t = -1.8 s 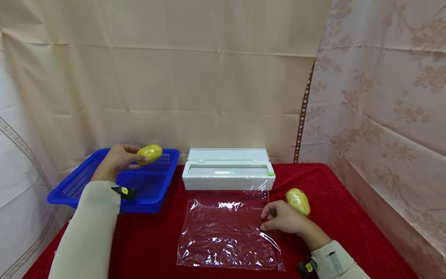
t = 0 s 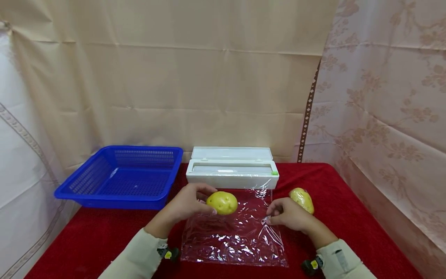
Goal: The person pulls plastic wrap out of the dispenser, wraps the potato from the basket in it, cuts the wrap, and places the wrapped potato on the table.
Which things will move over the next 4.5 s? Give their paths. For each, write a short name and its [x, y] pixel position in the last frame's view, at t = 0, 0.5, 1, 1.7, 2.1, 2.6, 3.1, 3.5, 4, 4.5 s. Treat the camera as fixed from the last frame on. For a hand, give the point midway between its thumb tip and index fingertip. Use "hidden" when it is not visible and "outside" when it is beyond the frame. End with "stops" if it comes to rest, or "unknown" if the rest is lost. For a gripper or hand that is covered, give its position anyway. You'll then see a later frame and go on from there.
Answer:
yellow potato: [222, 203] [234, 223] [237, 231] stops
clear plastic wrap sheet: [233, 229] [234, 229] [234, 229] [234, 228] [234, 228] [233, 227] [233, 225] [233, 221] [233, 217] [233, 217]
left hand: [218, 203] [230, 222] [233, 230] [231, 228] [227, 231] [204, 261] [202, 262] [201, 253] [203, 238] [203, 231]
right hand: [268, 219] [268, 218] [269, 218] [268, 218] [262, 227] [265, 262] [269, 264] [270, 256] [270, 245] [269, 238]

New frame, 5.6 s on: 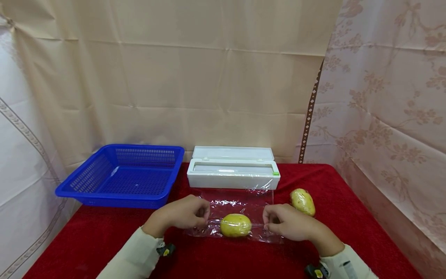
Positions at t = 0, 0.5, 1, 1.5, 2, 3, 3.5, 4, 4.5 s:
left hand: [206, 222] [205, 221] [207, 214] [210, 210] [211, 214] [213, 223] [211, 227] [204, 227] [204, 228]
right hand: [266, 227] [267, 226] [266, 220] [265, 216] [264, 217] [261, 223] [261, 226] [264, 230] [265, 230]

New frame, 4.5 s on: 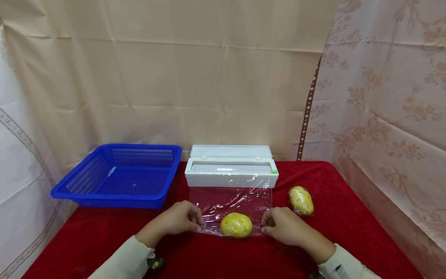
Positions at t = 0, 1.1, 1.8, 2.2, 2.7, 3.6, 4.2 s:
yellow potato: [236, 226] [236, 227] [236, 222] [235, 219] [236, 216] [235, 210] [234, 206]
clear plastic wrap sheet: [233, 212] [233, 209] [233, 209] [233, 206] [233, 204] [233, 202] [233, 200]
left hand: [202, 228] [232, 226] [232, 217] [228, 211] [231, 208] [232, 213] [228, 206]
right hand: [263, 229] [244, 230] [243, 218] [242, 213] [245, 207] [241, 211] [241, 207]

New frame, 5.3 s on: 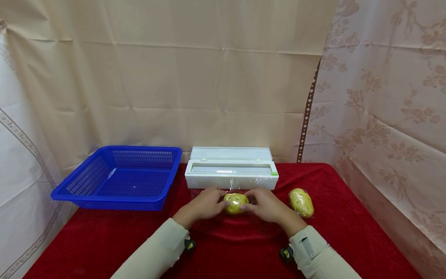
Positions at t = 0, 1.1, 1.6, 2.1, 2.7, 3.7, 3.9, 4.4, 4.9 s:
yellow potato: [235, 203] [235, 203] [235, 203] [235, 203] [237, 204] [244, 207] stops
clear plastic wrap sheet: [233, 199] [233, 200] [234, 200] [234, 200] [236, 199] [260, 202] stops
left hand: [229, 201] [229, 206] [230, 206] [229, 203] [234, 201] [271, 172] stops
right hand: [242, 205] [242, 201] [242, 202] [242, 201] [267, 177] [273, 173] stops

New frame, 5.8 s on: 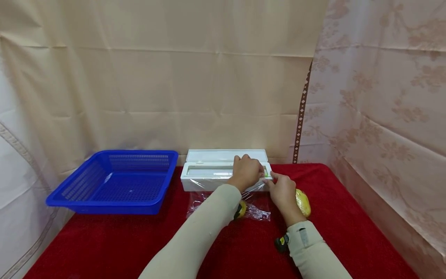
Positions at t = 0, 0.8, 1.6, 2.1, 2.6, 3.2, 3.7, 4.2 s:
small green slide cutter: [266, 174] [264, 175] [255, 176] [242, 175] [231, 175] [229, 175] [227, 174] [217, 174]
left hand: [265, 174] [262, 174] [255, 174] [242, 174] [232, 174] [229, 175] [226, 174] [218, 175]

